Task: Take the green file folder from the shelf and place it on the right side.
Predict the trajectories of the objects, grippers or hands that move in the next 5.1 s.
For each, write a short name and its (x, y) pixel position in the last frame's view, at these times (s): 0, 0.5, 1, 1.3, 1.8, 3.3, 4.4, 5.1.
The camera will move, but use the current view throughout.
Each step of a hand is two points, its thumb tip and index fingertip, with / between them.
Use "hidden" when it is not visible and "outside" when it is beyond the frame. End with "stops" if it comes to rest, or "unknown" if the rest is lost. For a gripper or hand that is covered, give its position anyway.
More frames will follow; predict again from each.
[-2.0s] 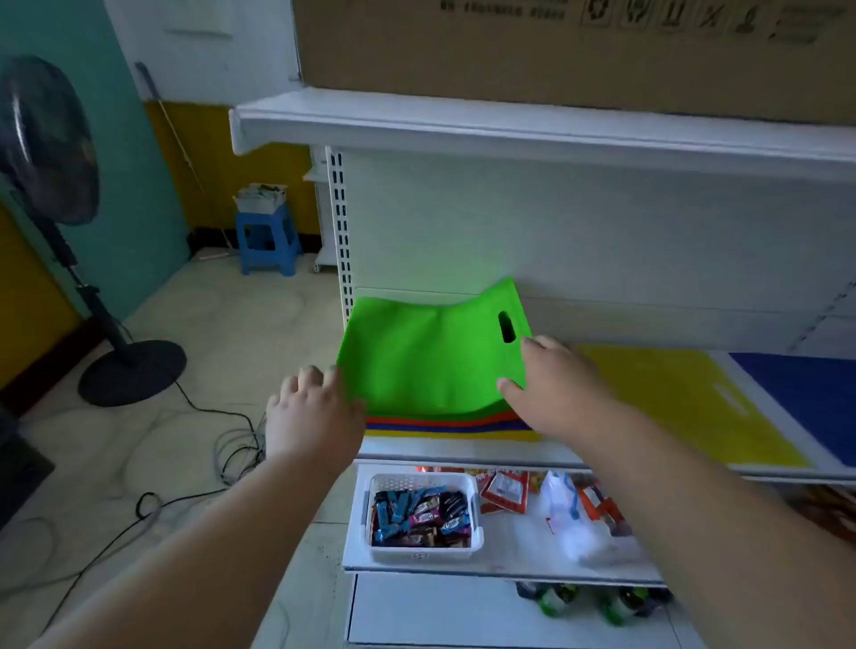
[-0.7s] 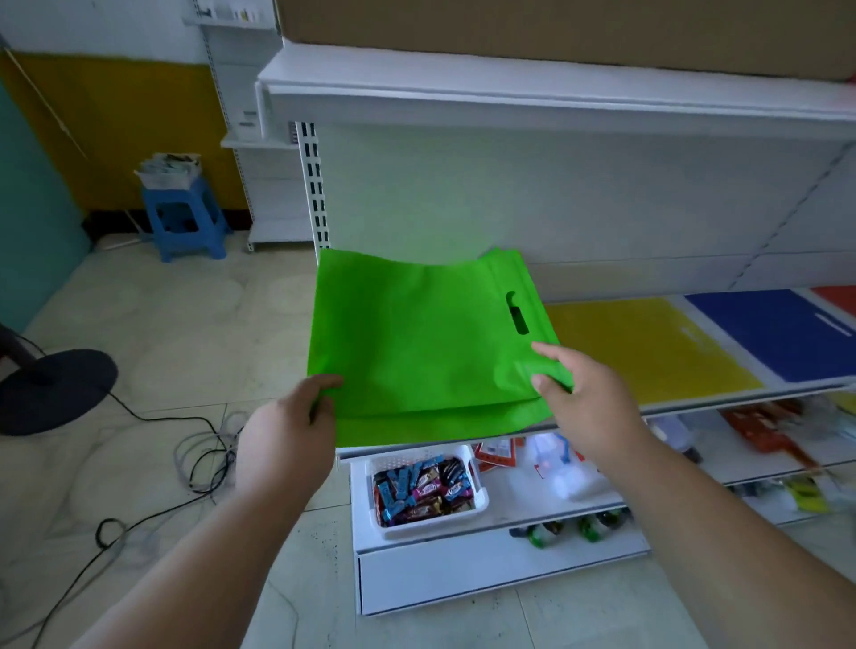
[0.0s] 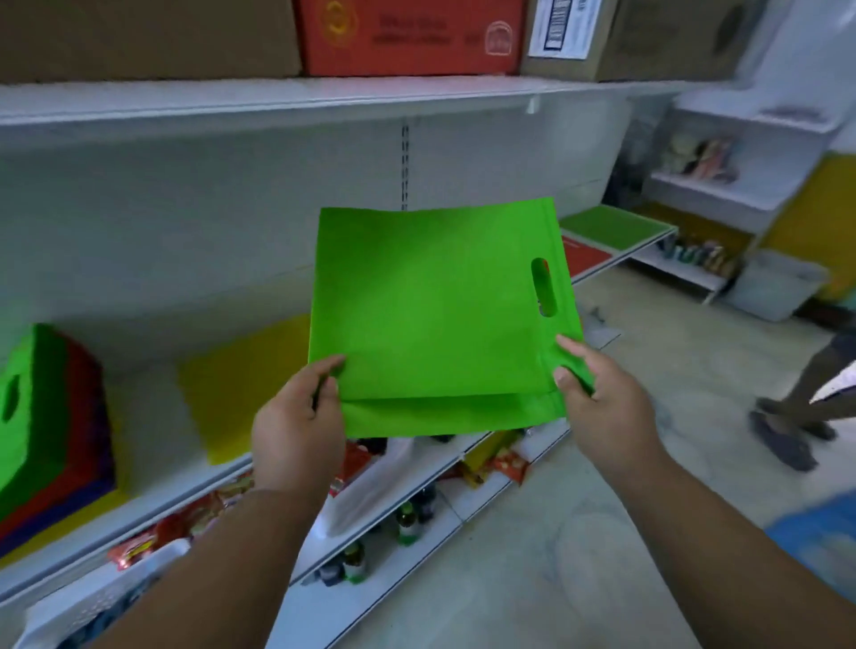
green bag-like file folder: (441, 318) (588, 244) (694, 221) (671, 203) (638, 198) (627, 212) stops
left hand: (327, 383)/(341, 357) (510, 266)/(520, 255) (639, 230)/(654, 217) (631, 210)/(637, 204) (621, 210)/(618, 203) (602, 284)/(584, 283) outside outside
right hand: (558, 371)/(557, 336) (669, 284)/(674, 263) (757, 251)/(758, 237) (727, 220)/(725, 210) (679, 197)/(672, 186) (614, 215)/(592, 194) (38, 464)/(34, 405) outside/(20, 421)

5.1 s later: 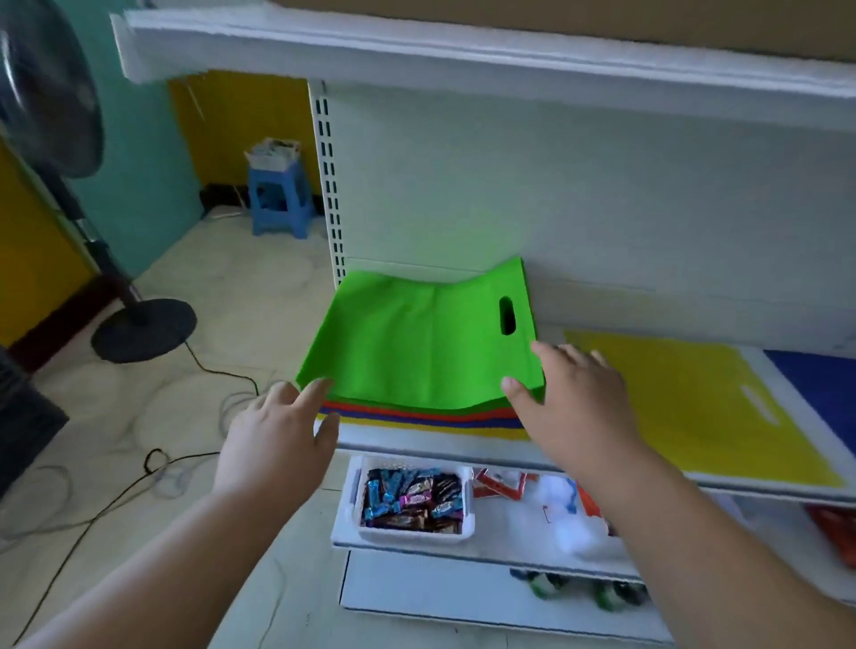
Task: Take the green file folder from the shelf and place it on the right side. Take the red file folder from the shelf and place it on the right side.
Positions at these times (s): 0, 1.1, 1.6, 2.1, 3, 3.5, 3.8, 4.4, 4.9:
green bag-like file folder: (425, 341) (388, 353) (518, 347) outside outside outside outside outside outside
left hand: (331, 413)/(325, 379) (256, 381)/(272, 373) (365, 440)/(389, 403) outside outside outside outside outside outside
right hand: (506, 377)/(535, 345) (445, 411)/(461, 372) (669, 493)/(679, 434) outside outside outside outside outside outside

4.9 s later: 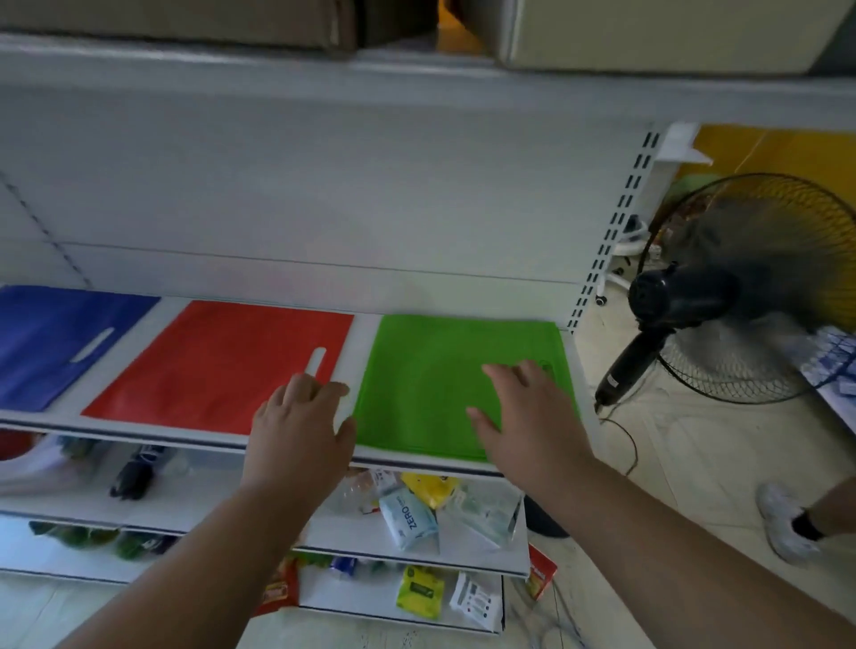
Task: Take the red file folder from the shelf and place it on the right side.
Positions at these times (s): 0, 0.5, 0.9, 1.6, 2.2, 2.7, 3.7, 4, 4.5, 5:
green bag-like file folder: outside outside outside outside outside outside outside outside outside (29, 590)
left hand: (346, 425)/(341, 392) outside outside outside outside outside outside outside outside outside
right hand: (468, 404)/(486, 358) outside outside outside outside outside outside outside outside outside

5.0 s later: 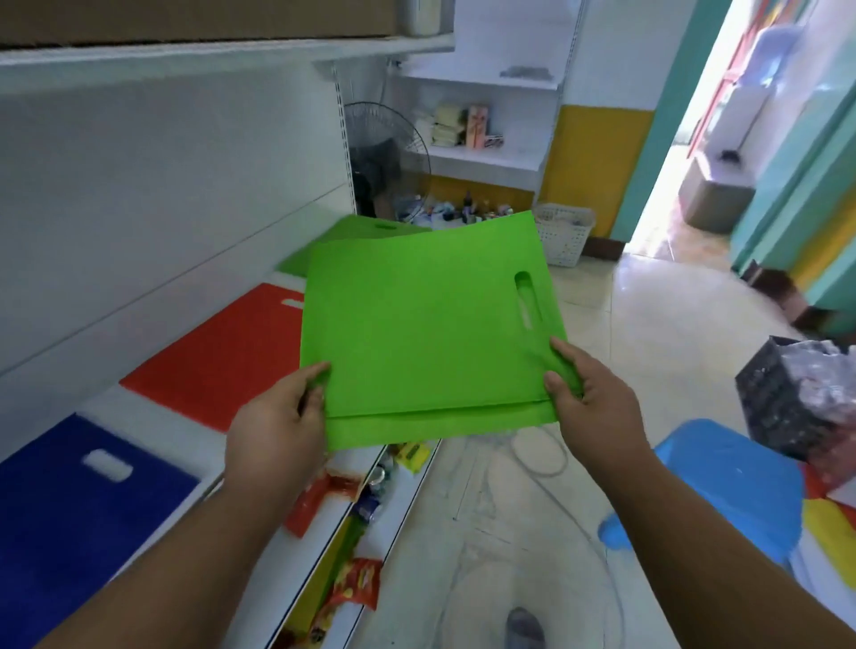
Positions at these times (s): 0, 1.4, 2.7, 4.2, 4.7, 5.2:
green bag-like file folder: (428, 332) (368, 251) hidden hidden hidden hidden
left hand: (316, 391)/(326, 362) (370, 264)/(356, 259) outside unknown
right hand: (547, 378)/(552, 340) (419, 222)/(407, 216) outside unknown

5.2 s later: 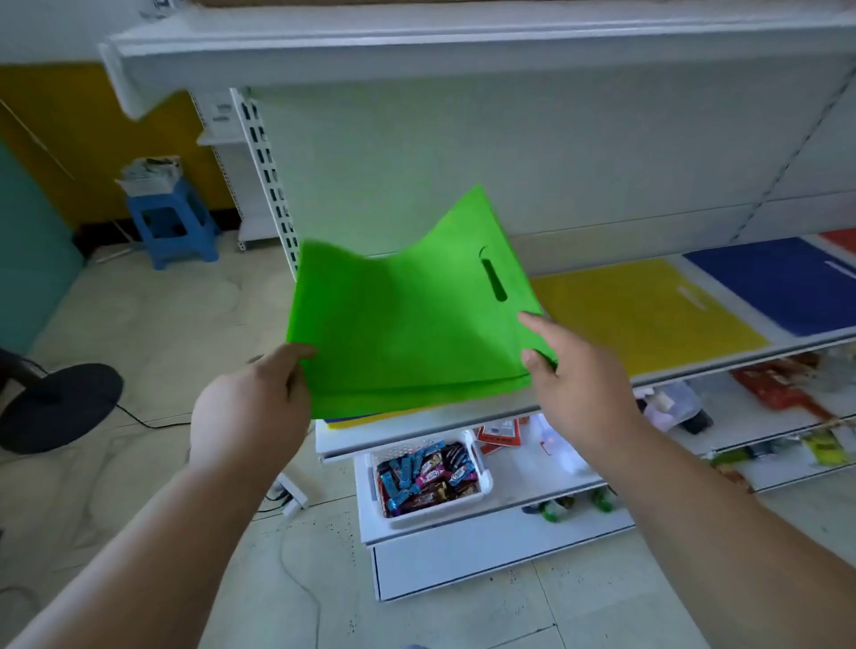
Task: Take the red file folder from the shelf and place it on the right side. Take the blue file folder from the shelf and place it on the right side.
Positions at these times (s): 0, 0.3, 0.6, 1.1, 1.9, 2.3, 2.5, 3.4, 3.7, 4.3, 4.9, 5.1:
green bag-like file folder: (412, 321) (607, 297) outside outside outside outside outside outside stops
left hand: (286, 370)/(309, 347) (520, 383)/(528, 347) (816, 351)/(804, 317) outside outside outside outside outside outside outside outside outside
right hand: (523, 352)/(518, 310) (799, 377)/(801, 325) outside outside outside outside outside outside outside outside (758, 463)/(701, 419) (662, 407)/(619, 366)

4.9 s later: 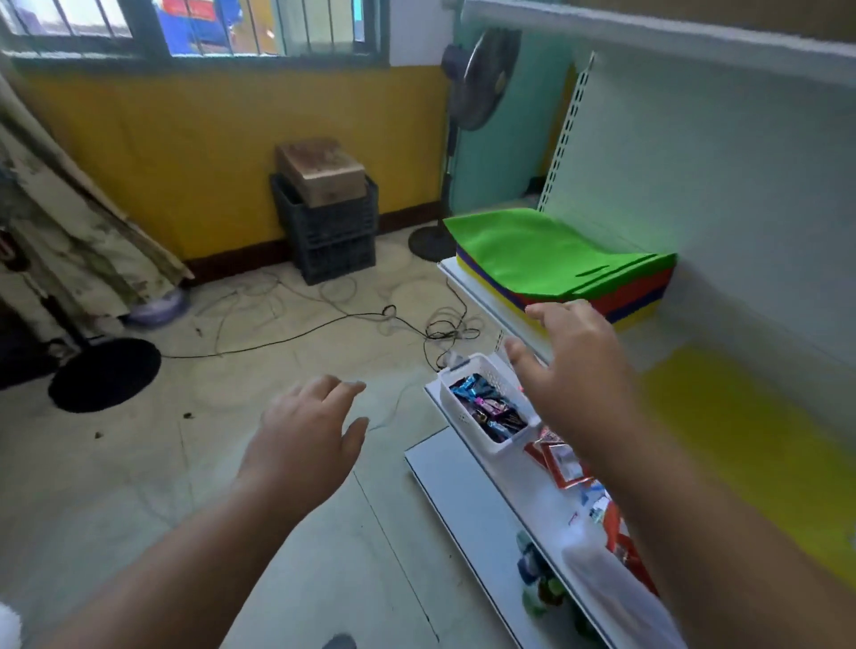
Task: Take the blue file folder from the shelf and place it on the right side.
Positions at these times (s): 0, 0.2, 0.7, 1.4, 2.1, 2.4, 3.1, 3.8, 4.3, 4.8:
green bag-like file folder: (548, 254) (548, 254) (548, 254) (538, 271) (712, 360) outside hidden hidden hidden hidden
left hand: (358, 422)/(353, 394) (370, 326)/(371, 308) (432, 241)/(439, 239) (454, 213)/(461, 212) (530, 284)/(563, 278) (780, 497)/outside unknown
right hand: (510, 339)/(528, 312) (518, 284)/(540, 270) (554, 259)/(581, 261) (533, 263)/(569, 265) (707, 454)/(795, 441) unknown

